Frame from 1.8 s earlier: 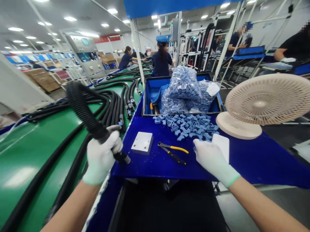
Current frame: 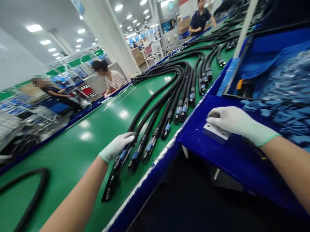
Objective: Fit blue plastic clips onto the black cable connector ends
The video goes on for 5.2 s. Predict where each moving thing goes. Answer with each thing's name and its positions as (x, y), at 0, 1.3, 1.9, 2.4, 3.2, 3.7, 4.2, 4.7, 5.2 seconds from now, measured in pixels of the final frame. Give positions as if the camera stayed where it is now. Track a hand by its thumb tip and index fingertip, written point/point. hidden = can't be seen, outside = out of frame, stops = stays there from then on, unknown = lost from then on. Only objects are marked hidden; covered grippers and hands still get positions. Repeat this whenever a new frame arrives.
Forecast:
black corrugated hose with connector: hidden (134, 105) (162, 108) (173, 99) (178, 95) (180, 97) (183, 95) (191, 101) (168, 98)
yellow and black pliers: (275, 157) (275, 157) (267, 148) (254, 149) (245, 151) (243, 146) outside stops
right hand: (208, 120)/(210, 119) (177, 175)/(168, 153) (281, 164)/(284, 166) (249, 171)/(230, 147) (245, 158)/(241, 149) (244, 153)/(240, 151) (249, 172)/(246, 147) (272, 165)/(272, 125) (273, 169)/(259, 133)

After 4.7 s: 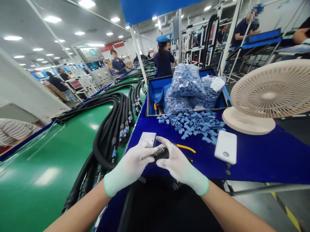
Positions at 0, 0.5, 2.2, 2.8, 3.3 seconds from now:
black corrugated hose with connector: (96, 146) (81, 147) outside (98, 94) hidden
blue plastic clip: hidden hidden hidden (145, 151) (148, 138)
left hand: (153, 157)/(163, 151) (157, 165)/(153, 142) outside (122, 119)/(122, 120) unknown
right hand: (159, 163)/(156, 138) (159, 166)/(155, 144) unknown

